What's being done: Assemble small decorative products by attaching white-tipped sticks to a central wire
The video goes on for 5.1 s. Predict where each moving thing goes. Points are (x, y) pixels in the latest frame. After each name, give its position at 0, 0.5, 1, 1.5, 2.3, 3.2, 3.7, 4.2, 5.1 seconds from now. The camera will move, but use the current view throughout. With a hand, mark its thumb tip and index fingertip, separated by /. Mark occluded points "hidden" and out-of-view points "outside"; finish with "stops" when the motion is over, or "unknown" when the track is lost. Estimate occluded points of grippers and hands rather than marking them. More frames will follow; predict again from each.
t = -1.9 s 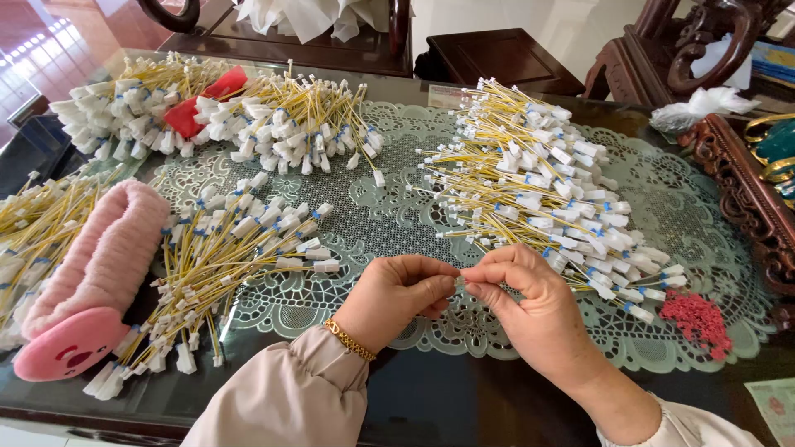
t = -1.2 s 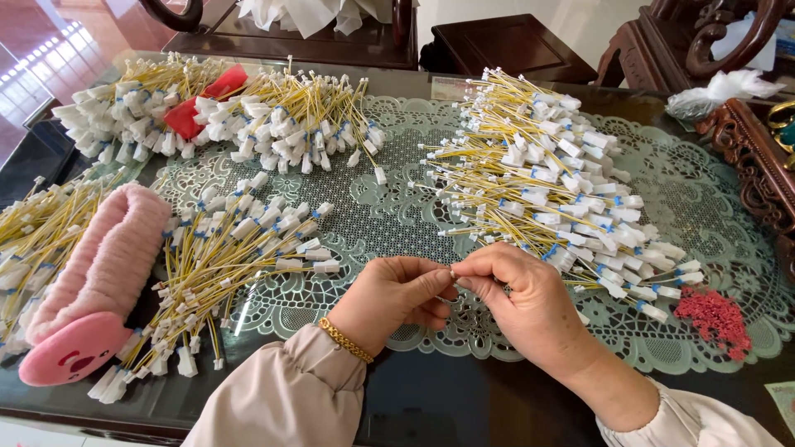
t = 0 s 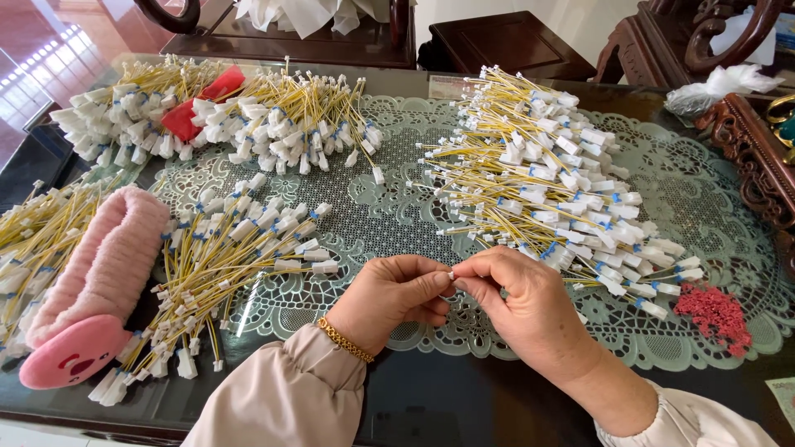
yellow wire with white connectors: (451, 276) (452, 274) (453, 278) (452, 278) (440, 249) hidden hidden hidden hidden
yellow wire with white connectors: hidden hidden hidden hidden hidden (486, 251) (475, 260) (473, 262) (498, 290)
left hand: (446, 277)/(451, 281) (445, 276)/(451, 279) (447, 280)/(453, 283) (446, 280)/(452, 281) (392, 263)/(401, 257) (460, 263)/(453, 244) (444, 256)/(451, 251) (440, 263)/(440, 251) (434, 270)/(440, 258)
right hand: (459, 281)/(458, 274) (462, 280)/(463, 272) (459, 280)/(457, 273) (462, 284)/(454, 276) (501, 251)/(498, 232) (509, 263)/(518, 270) (499, 263)/(507, 270) (499, 264)/(497, 263) (730, 346)/(723, 323)

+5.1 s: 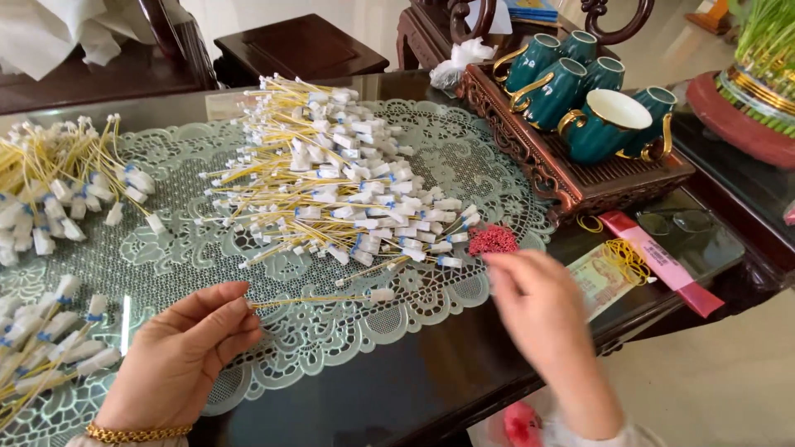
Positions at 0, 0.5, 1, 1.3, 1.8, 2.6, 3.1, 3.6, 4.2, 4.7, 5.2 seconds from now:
yellow wire with white connectors: (317, 299) (320, 301) (321, 302) (323, 302) (331, 304) (255, 299) (249, 296) stops
left hand: (238, 308)/(246, 292) (239, 309)/(247, 293) (242, 309)/(248, 294) (242, 311)/(248, 295) (254, 304)/(269, 293) (247, 295)/(257, 287) (247, 295)/(247, 283) (252, 296)/(249, 286) (239, 297)/(237, 282) stops
right hand: (495, 273)/(486, 257) (519, 281)/(506, 268) (499, 299)/(496, 291) (490, 301)/(490, 296) (437, 294)/(431, 295) (246, 294)/(257, 299) (255, 297)/(238, 296) (259, 296)/(233, 288) (253, 296)/(242, 278) (255, 297)/(236, 281) (249, 296)/(246, 285)

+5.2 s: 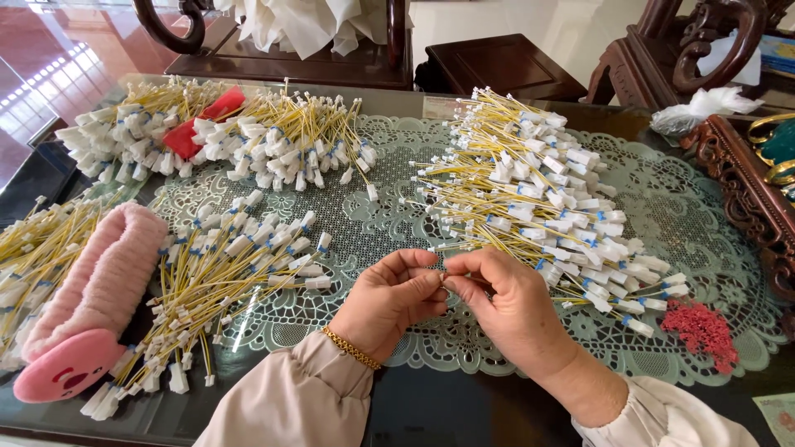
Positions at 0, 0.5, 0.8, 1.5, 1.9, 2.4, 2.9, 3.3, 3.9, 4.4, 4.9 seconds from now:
yellow wire with white connectors: (443, 276) (443, 276) (446, 281) (446, 284) (443, 280) (246, 283) hidden hidden hidden hidden hidden
yellow wire with white connectors: hidden hidden hidden hidden hidden (533, 296) (524, 303) (485, 290) (463, 276) (462, 280) (467, 282)
yellow wire with white connectors: hidden hidden hidden hidden hidden hidden hidden hidden (527, 320) (541, 288) (556, 256)
left hand: (433, 277)/(431, 262) (434, 276)/(432, 261) (438, 281)/(436, 265) (439, 285)/(438, 259) (435, 287)/(433, 256) (195, 303)/(191, 287) (474, 302)/(486, 286) (487, 305)/(490, 286) (413, 283)/(419, 276) (408, 281)/(413, 277) (407, 280)/(409, 279)
right hand: (449, 280)/(450, 270) (451, 282)/(451, 280) (451, 285)/(454, 284) (456, 291)/(447, 290) (451, 290)/(444, 284) (529, 307)/(533, 305) (520, 307)/(537, 314) (482, 296)/(500, 296) (505, 275)/(506, 272) (589, 271)/(582, 250) (699, 372)/(692, 347)

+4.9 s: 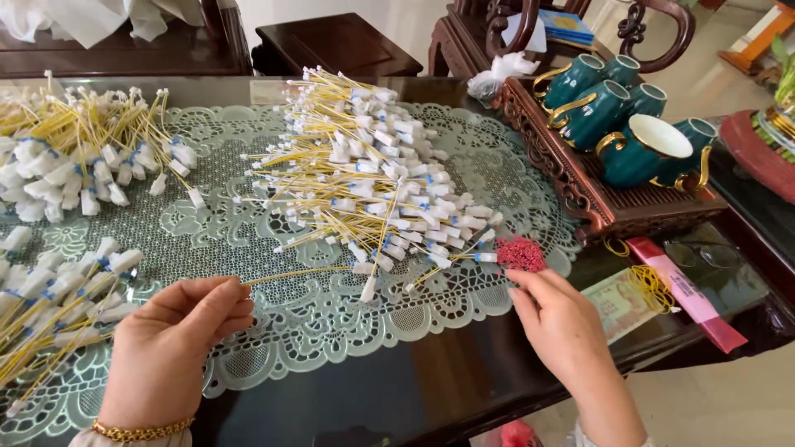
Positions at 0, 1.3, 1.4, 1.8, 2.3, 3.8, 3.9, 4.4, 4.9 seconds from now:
yellow wire with white connectors: (304, 272) (250, 286) (257, 282) (270, 288) (267, 293) (262, 293) (257, 294) (256, 298) (258, 300)
left hand: (232, 288)/(237, 287) (237, 287)/(240, 277) (240, 283)/(244, 275) (267, 294)/(269, 285) (268, 299)/(271, 290) (258, 297)/(262, 288) (249, 294)/(255, 279) (252, 297)/(250, 275) (256, 298)/(255, 276)
right hand: (515, 293)/(509, 274) (267, 284)/(258, 290) (271, 271)/(261, 276) (272, 281)/(260, 264) (268, 284)/(262, 269) (268, 286)/(255, 285) (268, 290)/(257, 287) (262, 298)/(259, 297) (263, 301)/(258, 303)

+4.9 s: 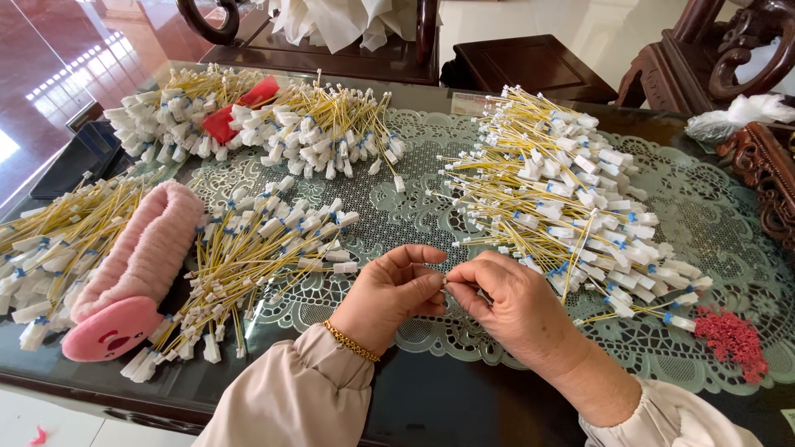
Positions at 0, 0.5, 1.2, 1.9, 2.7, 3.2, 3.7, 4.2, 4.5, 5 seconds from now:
yellow wire with white connectors: (445, 281) (448, 279) (429, 252) hidden hidden hidden hidden hidden hidden hidden
yellow wire with white connectors: (578, 250) (578, 250) (578, 250) (578, 253) (505, 301) (489, 288) stops
left hand: (441, 278)/(441, 260) (440, 278)/(439, 255) (364, 253)/(361, 216) (385, 286)/(397, 271) (452, 272)/(461, 268) (426, 276)/(429, 273) (418, 270)/(422, 270) (420, 271)/(425, 269) (422, 272)/(427, 270) (425, 274)/(429, 272)
right hand: (454, 283)/(452, 283) (463, 284)/(454, 284) (559, 268)/(545, 249) (531, 327)/(544, 303) (557, 343)/(542, 334) (574, 337)/(570, 314) (746, 381)/(724, 352) (738, 383)/(714, 360) (726, 387)/(717, 371) (715, 379)/(707, 369)

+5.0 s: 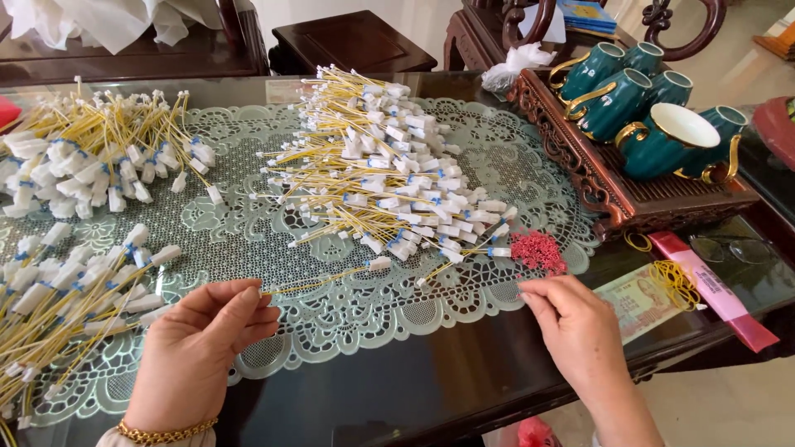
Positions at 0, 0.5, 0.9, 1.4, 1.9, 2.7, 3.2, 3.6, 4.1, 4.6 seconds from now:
yellow wire with white connectors: (323, 279) (326, 281) (329, 282) (328, 282) (331, 286) (280, 295) (273, 298) (266, 300) stops
left hand: (251, 295)/(259, 290) (255, 297)/(265, 291) (255, 299)/(264, 293) (254, 300)/(263, 293) (267, 295)/(273, 293) stops
right hand: (529, 295)/(522, 289) (526, 301)/(530, 293) (526, 295)/(527, 294) (524, 299)/(522, 293) (445, 300)/(446, 292) (296, 295)/(292, 288) (286, 301)/(284, 295) (273, 302)/(269, 295) (272, 303)/(275, 297) (274, 307)/(272, 301)

